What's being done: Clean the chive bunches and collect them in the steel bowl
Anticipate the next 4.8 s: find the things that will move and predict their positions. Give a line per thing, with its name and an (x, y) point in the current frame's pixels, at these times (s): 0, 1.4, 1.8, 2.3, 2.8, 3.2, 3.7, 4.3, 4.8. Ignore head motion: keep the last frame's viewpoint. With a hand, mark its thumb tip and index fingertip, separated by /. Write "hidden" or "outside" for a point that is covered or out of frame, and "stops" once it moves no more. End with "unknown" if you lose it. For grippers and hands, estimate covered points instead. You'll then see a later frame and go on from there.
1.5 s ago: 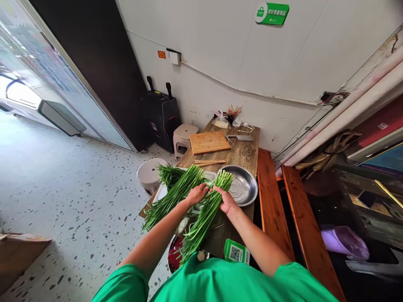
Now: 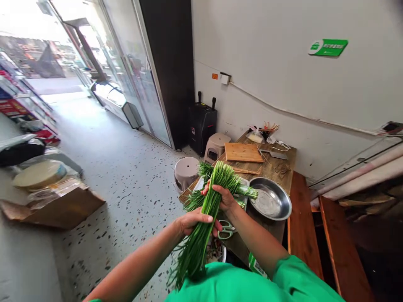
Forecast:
chive bunch: (203, 225) outside outside outside outside outside outside outside outside
left hand: (212, 221)/(217, 222) outside outside outside outside outside outside outside outside
right hand: (213, 188)/(208, 188) (219, 285)/(216, 268) (212, 246)/(211, 247) (212, 249)/(212, 250) (217, 242)/(217, 246) (218, 246)/(218, 251) (206, 270)/(202, 266) (205, 280)/(200, 272) (203, 275)/(202, 278)

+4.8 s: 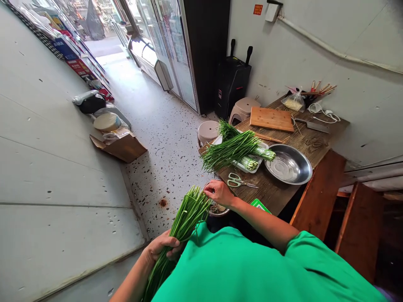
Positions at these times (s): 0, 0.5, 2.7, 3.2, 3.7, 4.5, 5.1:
chive bunch: (179, 229) (179, 230) (205, 201) (208, 205) (209, 207) (201, 211) (199, 214)
right hand: (205, 192)/(204, 194) (205, 193)/(203, 195) (211, 193)/(207, 188) (214, 194)/(211, 188) (222, 191)/(219, 184) (220, 173)/(217, 170) (212, 183)/(215, 183)

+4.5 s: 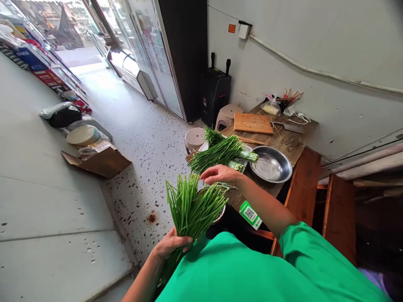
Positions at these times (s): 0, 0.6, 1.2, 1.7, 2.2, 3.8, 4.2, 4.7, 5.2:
chive bunch: (188, 221) (187, 225) (186, 226) (185, 219) (182, 212) (179, 233) (177, 230) (175, 229) (173, 226)
left hand: (193, 242)/(195, 240) (190, 250)/(194, 249) (182, 254)/(188, 256) (184, 242)/(188, 244) (180, 237)/(184, 231) (171, 262)/(177, 255) (169, 256)/(175, 258) (168, 254)/(174, 259) (170, 249)/(174, 256)
right hand: (205, 180)/(202, 178) (198, 192)/(201, 191) (200, 184)/(202, 184) (205, 176)/(204, 177) (209, 179)/(205, 177) (207, 167)/(210, 178) (203, 175)/(204, 179) (201, 182)/(199, 178) (195, 191)/(201, 190)

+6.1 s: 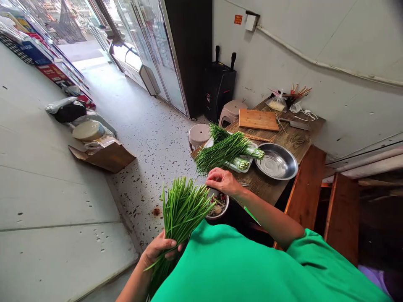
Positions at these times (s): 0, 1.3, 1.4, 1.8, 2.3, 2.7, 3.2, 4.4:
chive bunch: (179, 222) (180, 226) (179, 223) (179, 222) (179, 220) (181, 222) (182, 216) (174, 215)
left hand: (175, 244)/(180, 251) (175, 249)/(178, 257) (175, 248)/(178, 255) (177, 245)/(183, 249) (178, 243)/(183, 248) (178, 246)/(184, 251) (178, 243)/(182, 251) (169, 235)/(168, 245)
right hand: (204, 184)/(208, 186) (204, 191)/(205, 187) (210, 176)/(211, 176) (203, 198)/(199, 192) (201, 193)/(201, 191) (206, 186)/(204, 182) (210, 171)/(214, 178) (208, 188)/(202, 178)

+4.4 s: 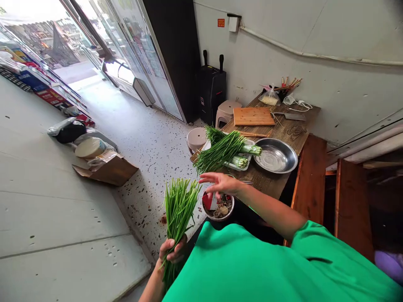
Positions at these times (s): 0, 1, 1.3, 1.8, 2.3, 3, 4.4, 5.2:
chive bunch: (178, 221) (188, 218) (188, 218) (187, 220) (191, 217) (186, 221) (260, 159) (266, 168)
left hand: (174, 241)/(174, 252) (185, 245)/(188, 253) (187, 244)/(192, 252) (186, 247)/(190, 253) (191, 243)/(191, 242) (182, 249)/(184, 252) (277, 160)/(275, 147) (278, 146)/(276, 142)
right hand: (206, 191)/(200, 182) (207, 170)/(212, 178) (203, 186)/(208, 190) (213, 162)/(214, 172) (197, 187)/(193, 185) (206, 171)/(212, 173) (292, 169)/(288, 171) (283, 161)/(280, 163)

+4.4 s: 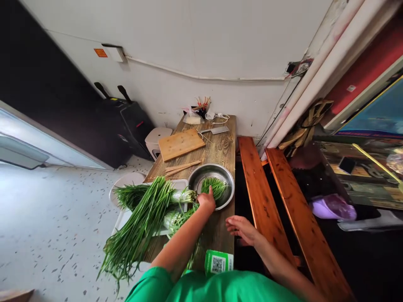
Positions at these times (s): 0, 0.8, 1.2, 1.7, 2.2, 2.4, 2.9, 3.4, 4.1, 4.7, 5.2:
chive bunch: (205, 200) (214, 208) stops
chive bunch: (141, 221) (141, 221) (141, 221) (146, 220) (148, 219) (147, 217) (136, 223) (133, 225) outside outside outside
left hand: (215, 204)/(209, 187) (202, 202)/(201, 193) (213, 204)/(213, 191) (153, 210)/(137, 203) (155, 205)/(151, 206) (154, 203)/(153, 204) (144, 204)/(144, 206) (137, 204)/(141, 204) outside outside outside
right hand: (228, 219)/(227, 221) (221, 202)/(219, 206) (224, 195)/(223, 197) (228, 208)/(226, 210) (229, 199)/(228, 199) (190, 210)/(188, 204) (155, 224)/(151, 208) (152, 224)/(149, 208) (144, 230)/(141, 215) outside outside

